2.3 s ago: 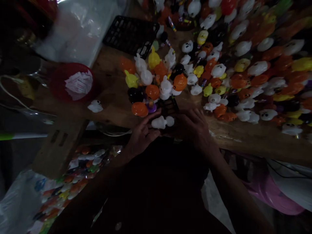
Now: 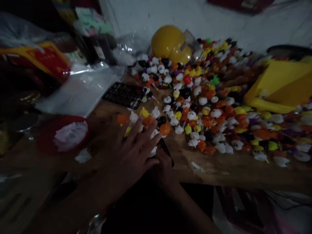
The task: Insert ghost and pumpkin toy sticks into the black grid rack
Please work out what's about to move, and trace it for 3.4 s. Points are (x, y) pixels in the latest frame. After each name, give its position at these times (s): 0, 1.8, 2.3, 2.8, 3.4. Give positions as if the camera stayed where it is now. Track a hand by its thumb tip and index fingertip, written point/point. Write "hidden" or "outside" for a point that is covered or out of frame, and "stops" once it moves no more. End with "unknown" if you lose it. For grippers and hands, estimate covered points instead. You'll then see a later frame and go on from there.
orange and purple toy stick: hidden hidden (164, 83) (214, 139) (177, 157)
black-hatted pumpkin toy stick: hidden hidden hidden (107, 71) (126, 195)
right hand: (150, 155)/(148, 158) (147, 89)/(146, 92) (171, 94)/(171, 92) (203, 153)/(191, 151) (165, 174)/(165, 168)

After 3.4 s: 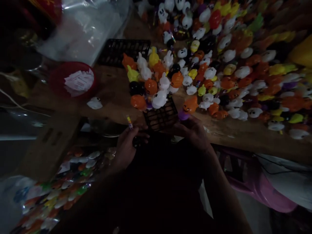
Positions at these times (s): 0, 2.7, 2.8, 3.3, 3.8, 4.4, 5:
orange and purple toy stick: (188, 108) hidden hidden (167, 111) (167, 111) (163, 114) (160, 108)
black-hatted pumpkin toy stick: (136, 138) (154, 72) (143, 80) (162, 83) (177, 85) (198, 97) (198, 97)
left hand: (141, 128)/(142, 128) (176, 77)/(170, 74) (180, 44)/(171, 74) unknown
right hand: (173, 125)/(173, 122) (158, 99)/(154, 95) (158, 98)/(153, 95) (174, 104)/(175, 106) (180, 99)/(176, 97) (165, 127)/(168, 127) (158, 98)/(157, 94)

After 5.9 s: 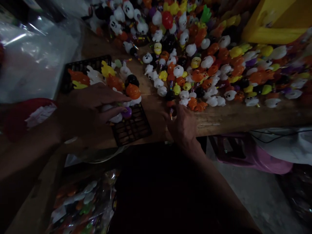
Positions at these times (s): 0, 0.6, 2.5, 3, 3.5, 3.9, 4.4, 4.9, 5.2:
black-hatted pumpkin toy stick: (170, 101) (165, 104) (130, 109) (125, 108) (127, 111) (126, 110) (127, 109) stops
left hand: (126, 108)/(132, 101) (122, 103)/(131, 93) (115, 106)/(122, 92) (113, 110)/(121, 97) (115, 106)/(123, 90) (107, 111)/(123, 97) (124, 110)/(133, 98) (139, 126)/(154, 111) (148, 139)/(150, 129)
right hand: (162, 112)/(167, 109) (162, 118)/(160, 117) (128, 116)/(130, 115) (126, 116)/(125, 112) (130, 120)/(126, 118) (129, 118)/(125, 116) (130, 122)/(124, 116) (164, 67)/(159, 70) (157, 62)/(153, 55)

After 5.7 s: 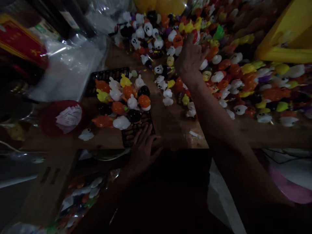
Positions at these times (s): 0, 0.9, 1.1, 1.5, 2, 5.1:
black grid rack with toy sticks: (136, 127) (146, 132) stops
orange and white toy stick: hidden (162, 119) (161, 119) (159, 115) (150, 112) hidden
right hand: (185, 50)/(190, 40) (173, 121)/(170, 120) (169, 121)/(165, 119) (154, 119)/(154, 116) (153, 118)/(146, 113) (179, 82)/(178, 78)

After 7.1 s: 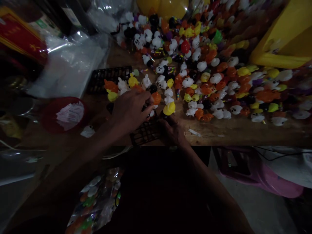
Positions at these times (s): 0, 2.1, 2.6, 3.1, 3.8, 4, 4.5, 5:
black grid rack with toy sticks: (145, 130) hidden (156, 117) (174, 118) (168, 121) (166, 121) (164, 122) (171, 118)
yellow-topped toy stick: (169, 109) (187, 101) stops
yellow and red toy stick: hidden hidden hidden (216, 119) (195, 120) (180, 125) (178, 124) (166, 129)
right hand: (160, 119)/(159, 118) (210, 111)/(204, 107) (229, 102)/(225, 101) (227, 128)/(224, 128) (191, 134)/(188, 133) (172, 132)/(171, 133) (166, 128)/(164, 130) (162, 128)/(161, 132)

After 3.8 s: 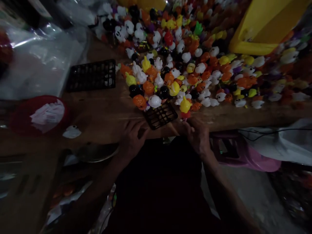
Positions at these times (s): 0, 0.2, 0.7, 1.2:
yellow and red toy stick: (185, 108) (171, 114) (169, 114) (158, 120)
right hand: (182, 122)/(180, 122) (163, 122)/(163, 124) (157, 118)/(156, 121) (153, 120)/(153, 124)

